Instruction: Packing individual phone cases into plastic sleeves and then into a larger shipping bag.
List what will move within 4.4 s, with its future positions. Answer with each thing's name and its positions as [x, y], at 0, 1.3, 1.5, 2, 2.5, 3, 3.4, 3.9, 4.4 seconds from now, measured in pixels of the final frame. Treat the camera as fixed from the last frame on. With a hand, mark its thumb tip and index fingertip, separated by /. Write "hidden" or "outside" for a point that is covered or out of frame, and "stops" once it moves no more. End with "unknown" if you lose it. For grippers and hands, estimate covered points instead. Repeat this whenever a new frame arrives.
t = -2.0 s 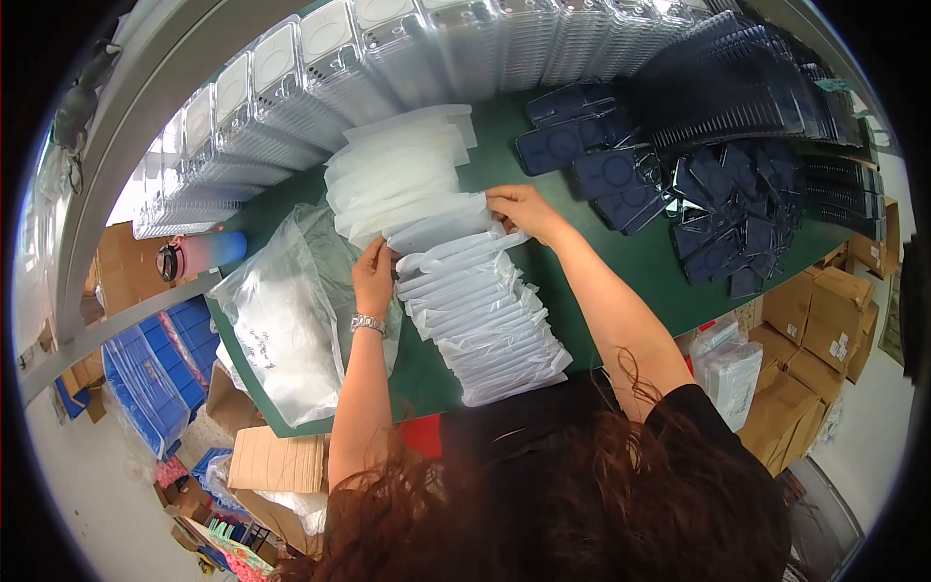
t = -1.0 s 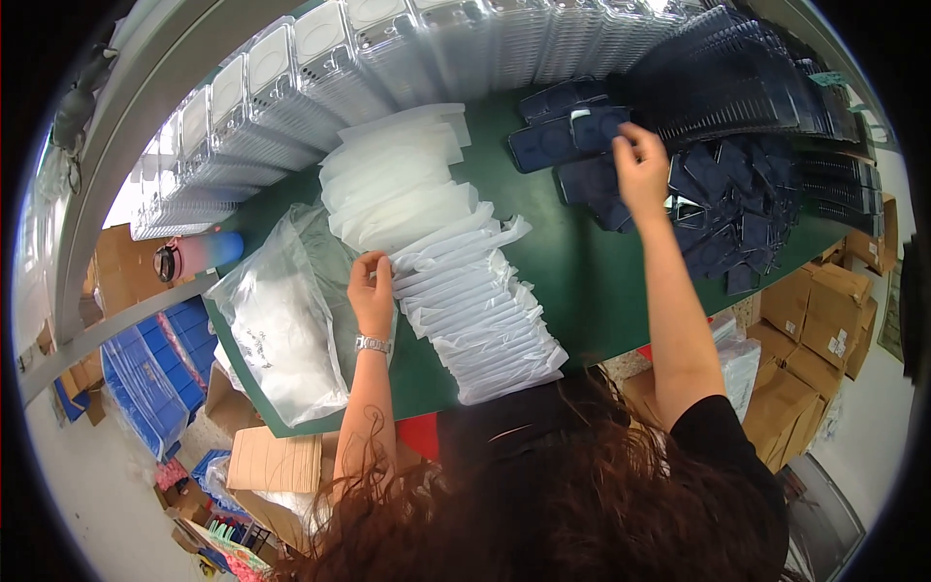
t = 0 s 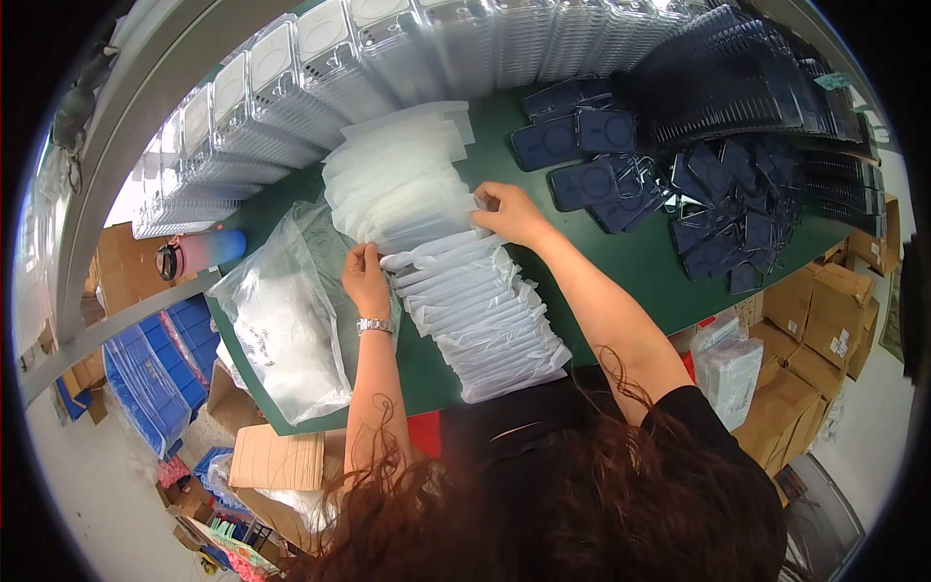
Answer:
navy phone case: [429, 230] [582, 90] [582, 90] hidden hidden hidden hidden hidden hidden
navy phone case: hidden [436, 233] [436, 231] [587, 100] [570, 89] stops
navy phone case: hidden hidden hidden hidden [440, 244] [474, 224] [608, 146] [604, 160] [604, 160]
frosted plastic sleeve: hidden hidden hidden [456, 247] [439, 242] [413, 249] [416, 249] hidden hidden
frosted plastic sleeve: hidden hidden hidden hidden hidden hidden [446, 263] [436, 260] [430, 252]
left hand: [370, 244]/[373, 245] [387, 256]/[388, 254] [381, 251]/[384, 251] [381, 271]/[380, 264] [400, 264]/[402, 256] [368, 268]/[369, 263] [389, 293]/[378, 279] [390, 280]/[393, 270] [388, 272]/[392, 276]
right hand: [477, 215]/[481, 208] [492, 225]/[491, 216] [482, 222]/[482, 213] [636, 122]/[638, 111] [479, 234]/[484, 225] [510, 211]/[520, 206] [610, 172]/[622, 154] [486, 237]/[478, 227] [480, 242]/[475, 233]

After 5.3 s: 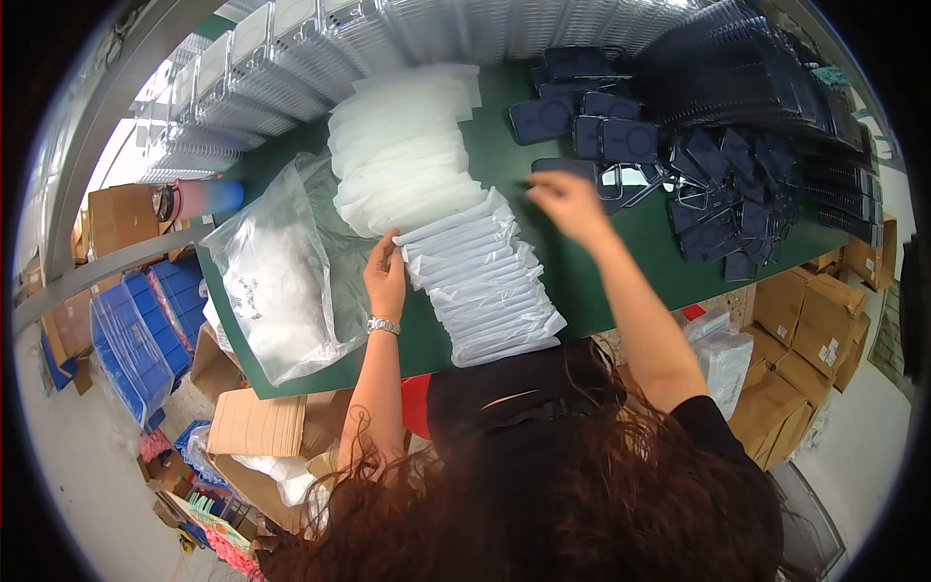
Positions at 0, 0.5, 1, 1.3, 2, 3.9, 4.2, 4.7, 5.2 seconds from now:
navy phone case: hidden [439, 220] [529, 167] [604, 73] [604, 65] hidden hidden hidden hidden
frosted plastic sleeve: hidden hidden hidden hidden hidden [461, 244] [458, 242] [441, 238] [431, 236]
left hand: [398, 250]/[395, 232] [389, 235]/[392, 238] [377, 238]/[378, 238] [400, 253]/[394, 241] [392, 239]/[397, 238] [390, 254]/[383, 248] [401, 268]/[398, 250] [390, 253]/[392, 254] [378, 256]/[381, 254]
right hand: [544, 184]/[544, 172] [484, 211]/[485, 200] [579, 151]/[582, 138] [631, 110]/[646, 96] [497, 212]/[492, 202] [644, 124]/[648, 116] [521, 228]/[517, 219] [500, 228]/[488, 218] [521, 215]/[525, 206]

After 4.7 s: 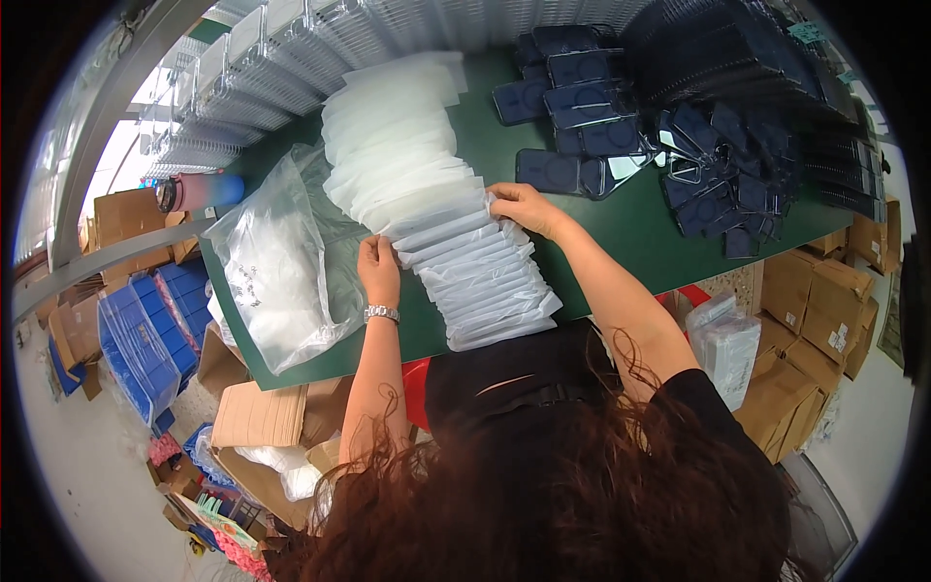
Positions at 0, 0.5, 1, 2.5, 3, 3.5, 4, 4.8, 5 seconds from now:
navy phone case: [438, 224] [449, 209] [573, 112] hidden hidden hidden hidden hidden hidden
navy phone case: hidden hidden hidden [617, 260] [580, 300] [580, 300] [580, 300] [579, 312] [579, 315]
frosted plastic sleeve: hidden hidden hidden [599, 224] [573, 245] [572, 243] [598, 235] [522, 313] [526, 307]
left hand: [385, 238]/[387, 239] [374, 241]/[377, 241] [397, 284]/[392, 277] [454, 345]/[450, 340] [470, 333]/[466, 323] [504, 326]/[491, 308] [486, 335]/[481, 328] [497, 332]/[495, 309] [488, 333]/[487, 317]
right hand: [490, 207]/[478, 199] [509, 192]/[514, 185] [591, 153]/[587, 141] [640, 228]/[642, 222] [609, 260]/[608, 230] [604, 260]/[585, 241] [629, 258]/[607, 232] [569, 312]/[552, 302] [600, 314]/[588, 298]

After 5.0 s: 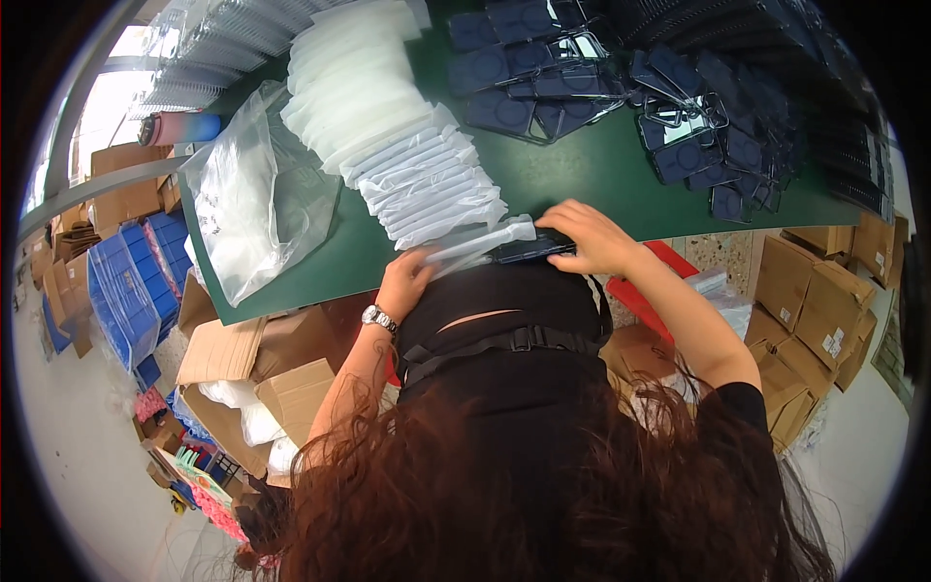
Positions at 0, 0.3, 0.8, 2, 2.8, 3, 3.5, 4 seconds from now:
navy phone case: [532, 247] [586, 203] [606, 155] [606, 155] hidden hidden hidden hidden
navy phone case: hidden hidden [461, 246] [605, 206] stops
navy phone case: hidden hidden hidden [465, 220] [607, 145] stops
frosted plastic sleeve: [479, 240] [473, 236] [458, 255] hidden hidden hidden hidden hidden
left hand: [436, 265]/[437, 248] [430, 262]/[425, 245] [409, 258]/[408, 261] [394, 250]/[393, 256] [395, 253]/[392, 241] [392, 254]/[392, 244] [392, 251]/[394, 251] [389, 255]/[390, 251]
right hand: [556, 248]/[543, 229] [623, 203]/[620, 190] [506, 242]/[504, 231] [523, 209]/[524, 196] [508, 213]/[502, 197] [499, 216]/[492, 192] [499, 221]/[498, 206] [518, 215]/[518, 200]

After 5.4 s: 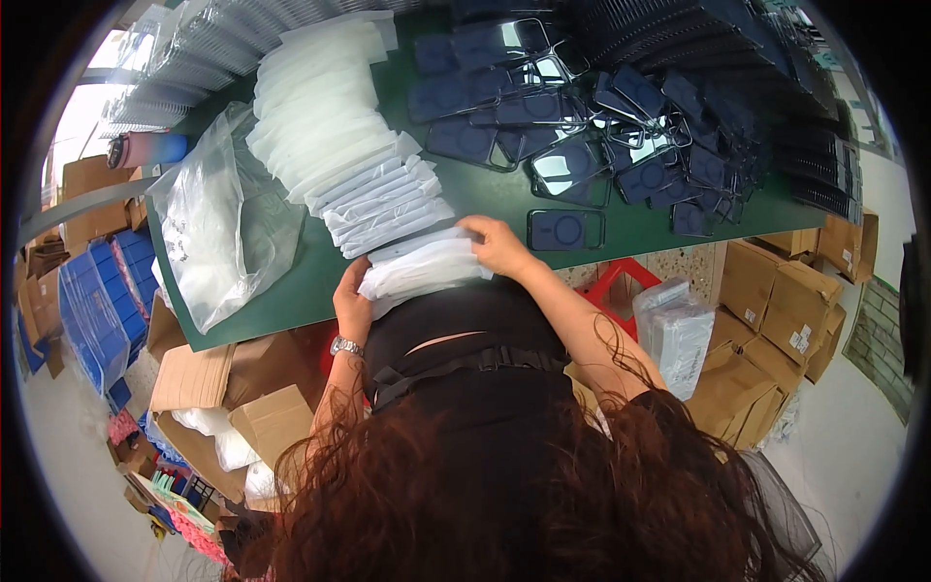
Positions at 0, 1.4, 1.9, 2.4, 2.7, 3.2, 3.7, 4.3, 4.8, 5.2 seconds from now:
navy phone case: [416, 244] [602, 120] [582, 137] [582, 137] hidden hidden hidden hidden hidden hidden
navy phone case: hidden hidden [391, 235] [396, 239] [509, 183] [553, 70] stops
navy phone case: hidden hidden hidden hidden hidden [394, 230] [415, 228] [526, 111] [517, 109] [517, 109]
navy phone case: hidden hidden hidden hidden hidden hidden hidden [388, 219] [394, 221] [558, 137]
left hand: [365, 277]/[363, 263] [345, 257]/[344, 255] [352, 261]/[351, 264] [344, 265]/[345, 272] [342, 267]/[347, 271] [354, 256]/[345, 248] [340, 258]/[341, 259] [349, 247]/[336, 234] [342, 246]/[344, 249] [330, 244]/[333, 242]
right hand: [465, 243]/[457, 230] [627, 124]/[636, 113] [439, 229]/[447, 217] [443, 244]/[453, 234] [549, 161]/[548, 155] [491, 176]/[489, 164] [466, 213]/[468, 204] [538, 141]/[545, 128] [440, 214]/[439, 199] [602, 134]/[605, 125]

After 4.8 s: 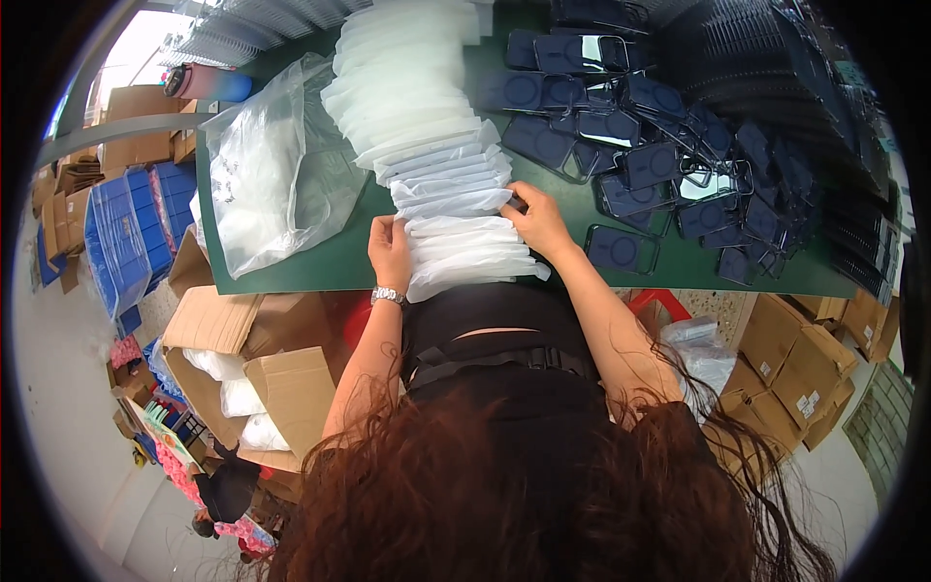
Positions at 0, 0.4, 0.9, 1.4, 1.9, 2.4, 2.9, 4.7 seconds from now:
navy phone case: [457, 205] [633, 159] [661, 168] [661, 168] hidden hidden hidden hidden
navy phone case: hidden hidden [454, 195] [466, 195] [653, 108] [664, 114] hidden hidden
navy phone case: hidden hidden hidden hidden hidden [447, 194] [620, 146] hidden
left hand: [400, 219]/[401, 222] [389, 215]/[391, 213] [405, 211]/[398, 202] [384, 211]/[386, 212] [390, 207]/[389, 198] [388, 212]/[391, 205] [374, 205]/[384, 212] [369, 197]/[373, 197]
right hand: [506, 208]/[507, 193] [676, 167]/[680, 159] [502, 195]/[502, 183] [518, 198]/[525, 191] [665, 151]/[679, 141] [490, 202]/[498, 191] [667, 147]/[670, 134] [535, 169]/[537, 153]

